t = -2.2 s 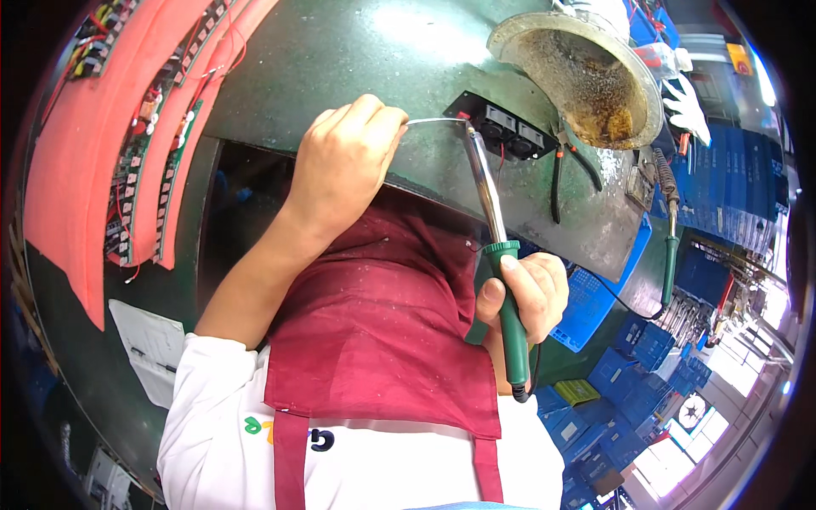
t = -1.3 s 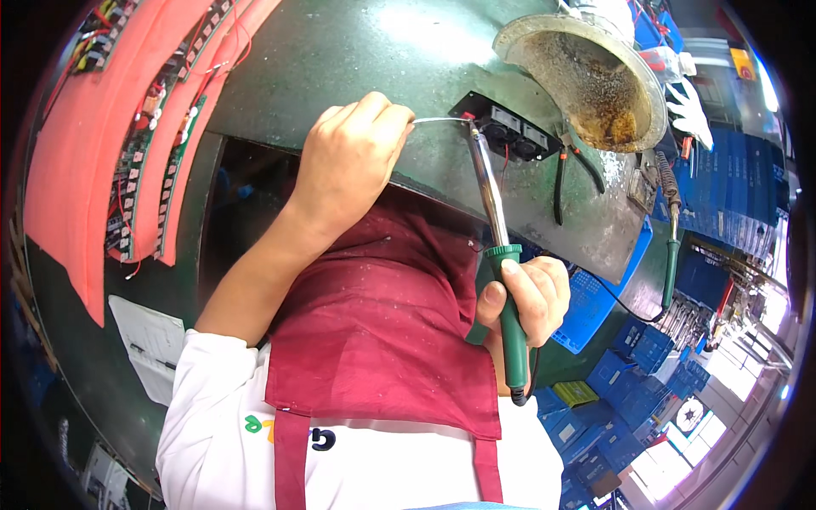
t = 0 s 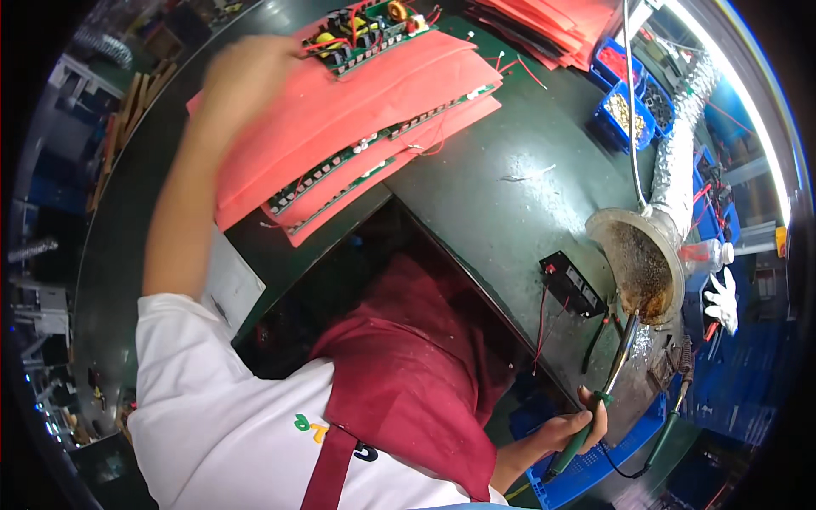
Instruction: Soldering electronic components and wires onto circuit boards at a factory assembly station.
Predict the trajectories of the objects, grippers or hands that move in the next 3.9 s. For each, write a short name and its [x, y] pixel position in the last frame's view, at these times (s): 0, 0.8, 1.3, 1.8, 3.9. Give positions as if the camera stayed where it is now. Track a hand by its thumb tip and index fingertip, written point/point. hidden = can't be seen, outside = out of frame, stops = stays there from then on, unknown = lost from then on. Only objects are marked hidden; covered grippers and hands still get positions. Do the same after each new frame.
green-handled soldering iron: [602, 398] [632, 455] [639, 427] stops
green circuit board with wires: [365, 32] [385, 34] [375, 52] [350, 106] [547, 351]
pink foam sheet: [325, 112] [325, 112] [325, 112] [325, 112] outside
left hand: [298, 63]/[298, 58] [322, 12]/[333, 7] unknown
right hand: [587, 416]/[601, 401] [619, 475]/[641, 443] [628, 464]/[643, 428] [332, 413]/[494, 291] [483, 397]/[551, 364]

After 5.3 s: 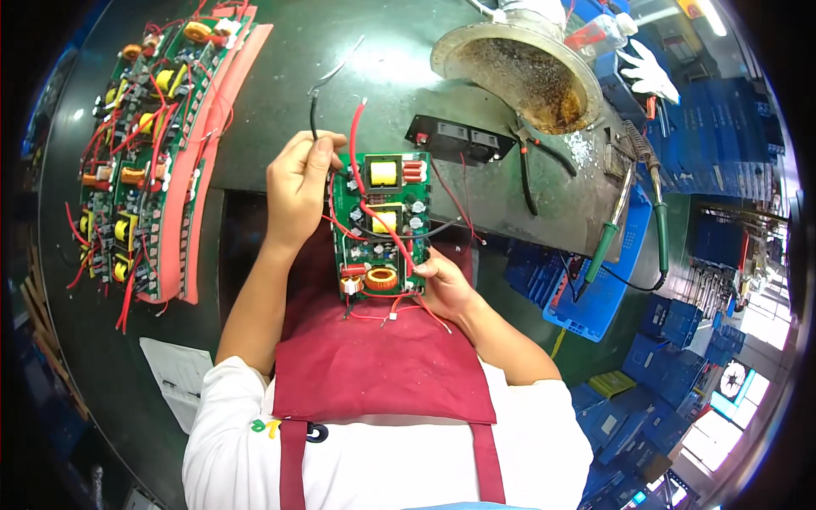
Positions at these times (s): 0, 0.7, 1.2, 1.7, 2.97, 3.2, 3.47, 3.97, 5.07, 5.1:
green-handled soldering iron: [611, 228] [611, 228] [611, 228] [611, 228] [623, 245] [613, 245] [601, 192] [546, 128] [491, 223] [492, 223]
left hand: [327, 142]/[333, 147] [379, 233]/[385, 211] [380, 212]/[378, 202] [397, 177]/[383, 174] [409, 156]/[393, 164] [405, 156]/[389, 161] [400, 157]/[386, 158] stops
right hand: [417, 268]/[391, 236] [414, 287]/[399, 255] [446, 201]/[432, 175] [407, 254]/[411, 245] [624, 291]/[611, 266] [647, 300]/[628, 248] [617, 215]/[603, 187] [512, 105]/[527, 125] [480, 233]/[494, 234] [479, 233]/[494, 234]

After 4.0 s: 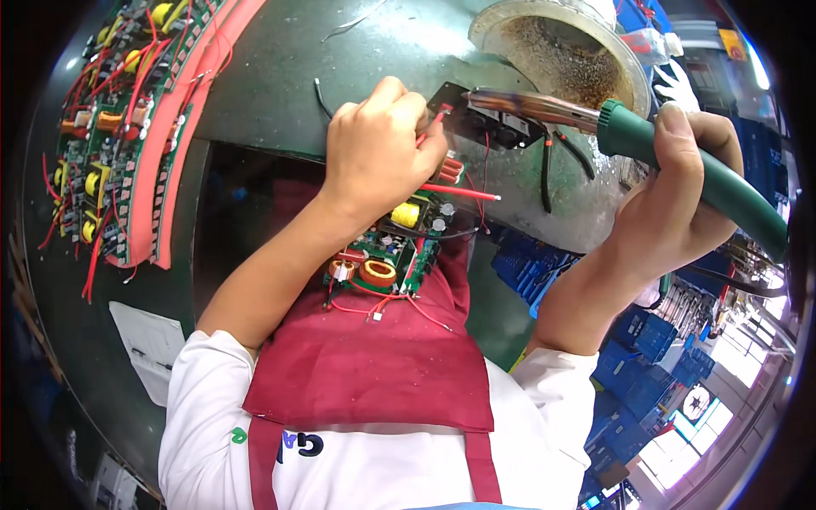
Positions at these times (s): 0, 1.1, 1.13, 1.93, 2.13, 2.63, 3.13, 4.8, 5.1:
green-handled soldering iron: [617, 129] [528, 216] [527, 216] [516, 207] [513, 206] [509, 200] [518, 195] [510, 206] [512, 209]
left hand: [436, 127]/[417, 132] [436, 127]/[417, 128] [435, 127]/[416, 128] [422, 134]/[415, 127] [418, 136]/[414, 131] [417, 135]/[411, 129] [418, 136]/[411, 131] [417, 135]/[403, 143] unknown
right hand: [665, 97]/[664, 126] [546, 239]/[555, 242] [546, 239]/[555, 242] [542, 228]/[553, 231] [538, 226]/[552, 232] [537, 219]/[550, 228] [548, 212]/[557, 220] [537, 223]/[549, 232] [541, 231]/[553, 238]

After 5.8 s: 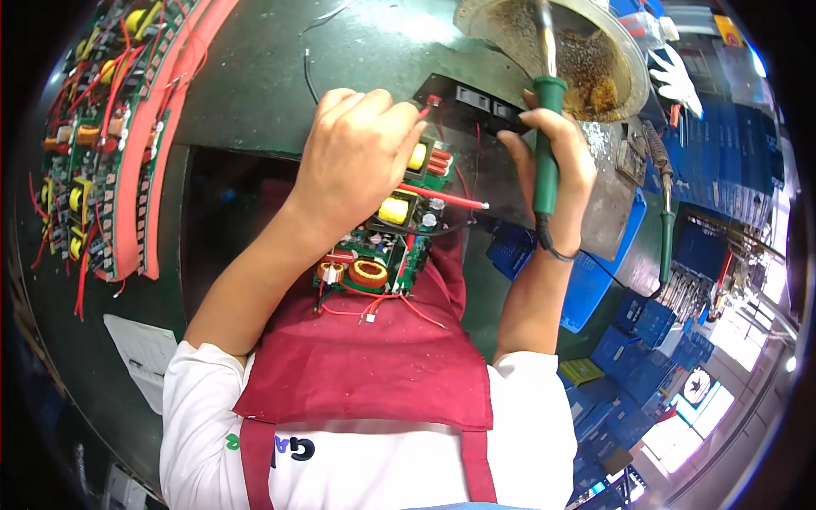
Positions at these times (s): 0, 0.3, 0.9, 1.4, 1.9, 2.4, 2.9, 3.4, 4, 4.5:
green-handled soldering iron: [549, 89] [545, 90] [548, 90] [548, 90] [552, 92] [556, 98] [556, 103] [550, 102] [557, 103] [665, 169]
black end panel with fans: [473, 107] [477, 111] [474, 112] [477, 111] [477, 112] [479, 115] [480, 113] [482, 115] [483, 117] [487, 125]
green circuit board with wires: [386, 217] [399, 216] [406, 213] [398, 214] [401, 217] [397, 220] [394, 218] [392, 222] [394, 220] [400, 222]
left hand: [422, 127]/[409, 125] [431, 130]/[416, 129] [431, 130]/[424, 124] [426, 127]/[419, 123] [439, 148]/[439, 127] [437, 127]/[434, 120] [434, 123]/[428, 120] [436, 130]/[429, 127] [433, 131]/[429, 130] [443, 134]/[432, 139]
right hand: [513, 127]/[528, 110] [493, 127]/[522, 112] [494, 122]/[527, 105] [497, 117]/[527, 104] [498, 118]/[532, 104] [502, 123]/[536, 108] [513, 133]/[541, 118] [509, 132]/[531, 115] [522, 132]/[541, 118] [727, 206]/[688, 160]

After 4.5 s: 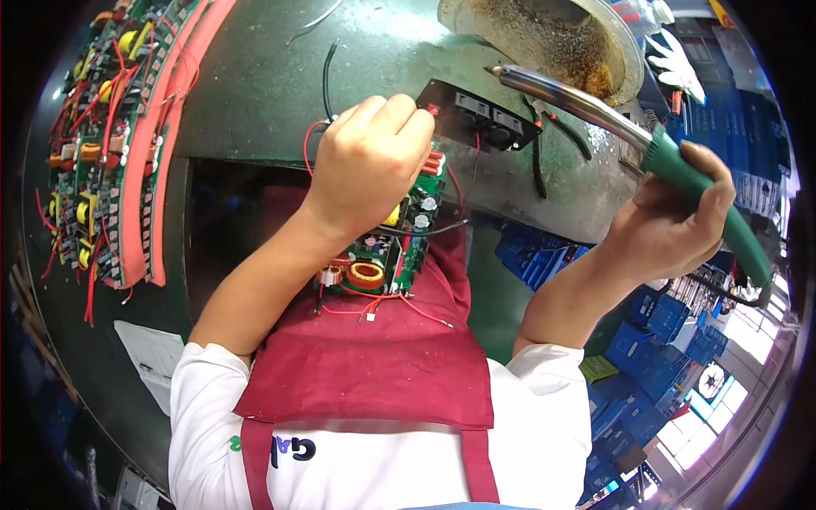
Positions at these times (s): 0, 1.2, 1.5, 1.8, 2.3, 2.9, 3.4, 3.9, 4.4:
green-handled soldering iron: [658, 150] [485, 33] [477, 35] [473, 32] [474, 32] [535, 41] [658, 264] [630, 218] [630, 208]
green circuit board with wires: [381, 223] [410, 228] [417, 229] [417, 228] [417, 228] [413, 227] [417, 221] [442, 227] [447, 229]
right hand: [730, 188]/[684, 140] outside/[596, 61] outside/[585, 55] outside/[588, 46] outside/[587, 46] [680, 41]/[642, 76] [688, 290]/[673, 274] [638, 265]/[640, 229] [633, 260]/[639, 220]

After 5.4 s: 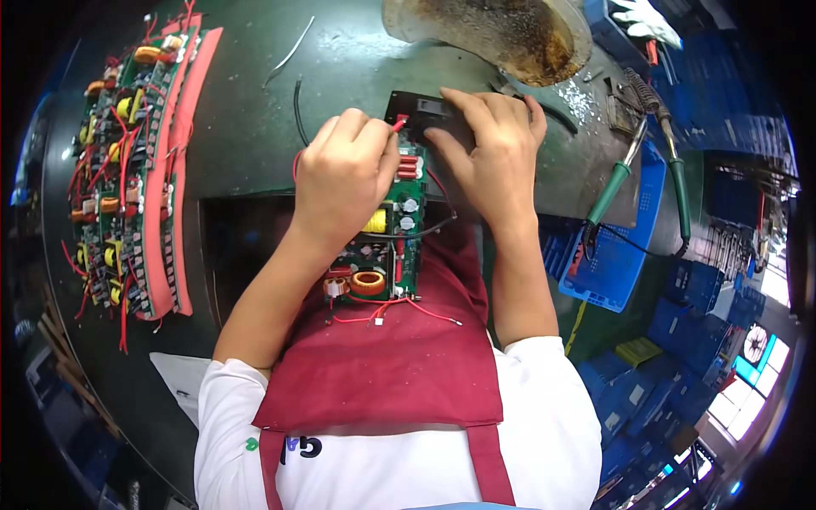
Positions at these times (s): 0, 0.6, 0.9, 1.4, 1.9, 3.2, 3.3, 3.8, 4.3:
black end panel with fans: [444, 119] [441, 124] [446, 119] [446, 113] hidden [124, 392] stops
green circuit board with wires: [375, 224] [361, 226] [356, 228] [330, 255] [91, 456] [150, 385] stops
left hand: [391, 139]/[383, 141] [380, 139]/[376, 133] [365, 161]/[356, 134] [324, 291]/[314, 252] [104, 477]/[98, 461] [150, 472]/[164, 488] [154, 482]/[168, 497] [172, 503]/outside [179, 506]/outside
right hand: [442, 130]/[451, 92] [423, 138]/[436, 104] [433, 132]/[449, 93] [446, 154]/[459, 121] [206, 396]/[164, 351] [125, 476]/[121, 468] [136, 484]/[129, 478] [177, 502]/[172, 495] [185, 504]/[179, 494]

